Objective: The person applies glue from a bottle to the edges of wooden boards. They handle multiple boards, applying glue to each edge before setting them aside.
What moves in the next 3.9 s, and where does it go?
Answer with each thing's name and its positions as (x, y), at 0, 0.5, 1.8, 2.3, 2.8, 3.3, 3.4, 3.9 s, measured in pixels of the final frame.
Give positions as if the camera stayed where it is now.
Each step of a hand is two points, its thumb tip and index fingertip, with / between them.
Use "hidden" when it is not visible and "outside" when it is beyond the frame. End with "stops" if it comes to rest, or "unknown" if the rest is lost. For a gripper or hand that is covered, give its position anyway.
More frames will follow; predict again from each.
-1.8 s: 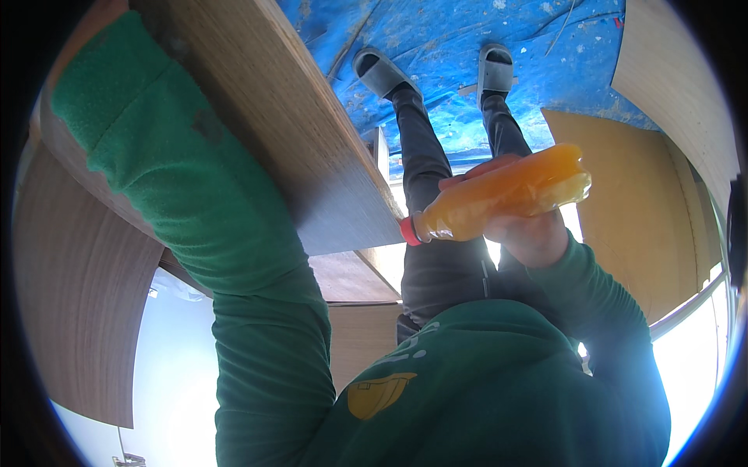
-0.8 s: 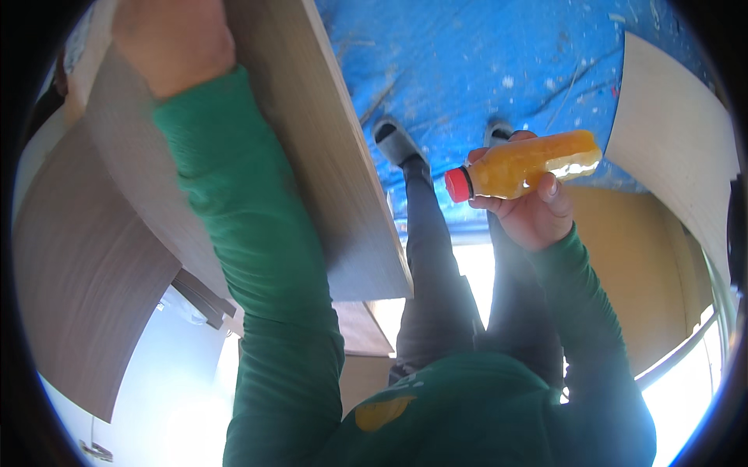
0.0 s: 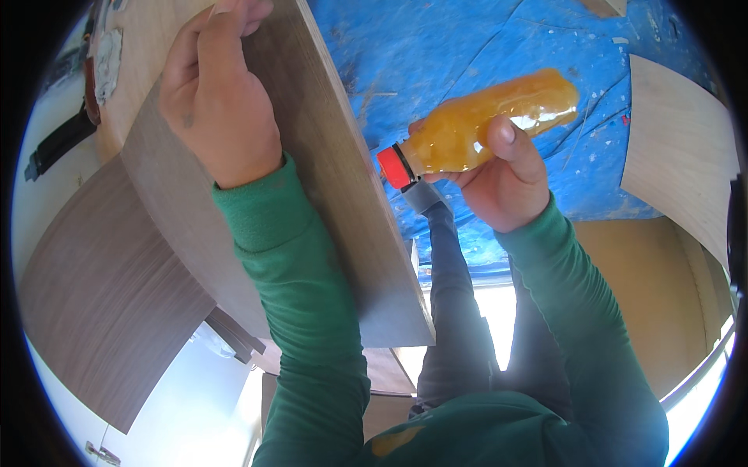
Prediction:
plastic bottle of amber glue with red cap: (485, 124) (498, 137) (498, 191) (501, 190) (504, 218) (498, 184) (502, 215) (499, 212)
left hand: (222, 8)/outside outside (211, 11)/outside (208, 13)/outside (211, 10)/outside (219, 9)/outside stops
right hand: (501, 125)/(450, 105) (510, 138)/(471, 119) (469, 236)/(456, 162) (469, 241)/(455, 159) (455, 266)/(462, 185) (456, 227)/(452, 159) (469, 253)/(460, 188) (467, 239)/(457, 187)

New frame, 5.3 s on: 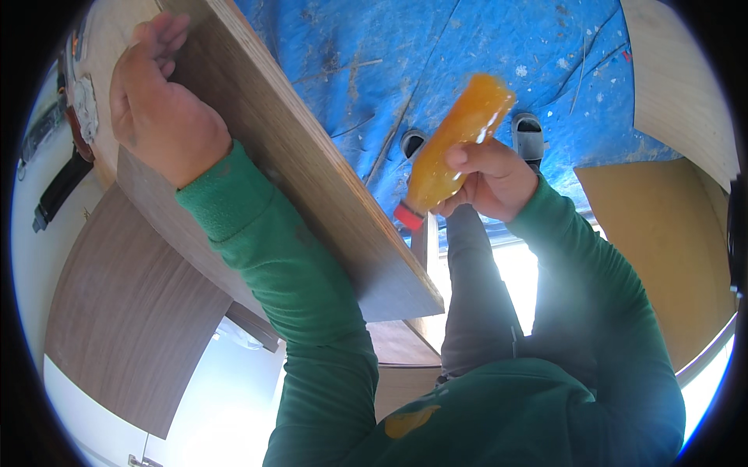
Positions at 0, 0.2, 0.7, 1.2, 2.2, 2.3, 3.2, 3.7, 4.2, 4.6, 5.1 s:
plastic bottle of amber glue with red cap: (456, 148) (471, 137) (475, 133) (464, 99) (471, 119) (480, 143) (463, 108) (480, 148) (482, 147) (520, 220) (432, 38)
left hand: (138, 43)/(165, 18) (137, 44)/(163, 20) (140, 34)/(168, 12) (141, 34)/(170, 11) (140, 34)/(168, 12) (141, 32)/(169, 11) (138, 37)/(165, 14) (138, 35)/(163, 13) (141, 36)/(165, 13) (145, 37)/(166, 15) (156, 32)/(173, 15)
right hand: (453, 144)/(423, 154) (481, 132)/(432, 129) (428, 196)/(425, 110) (416, 160)/(408, 90) (426, 168)/(415, 108) (437, 191)/(424, 125) (430, 142)/(411, 105) (444, 199)/(435, 139) (435, 207)/(435, 144) (486, 259)/(480, 206) (451, 10)/(400, 28)

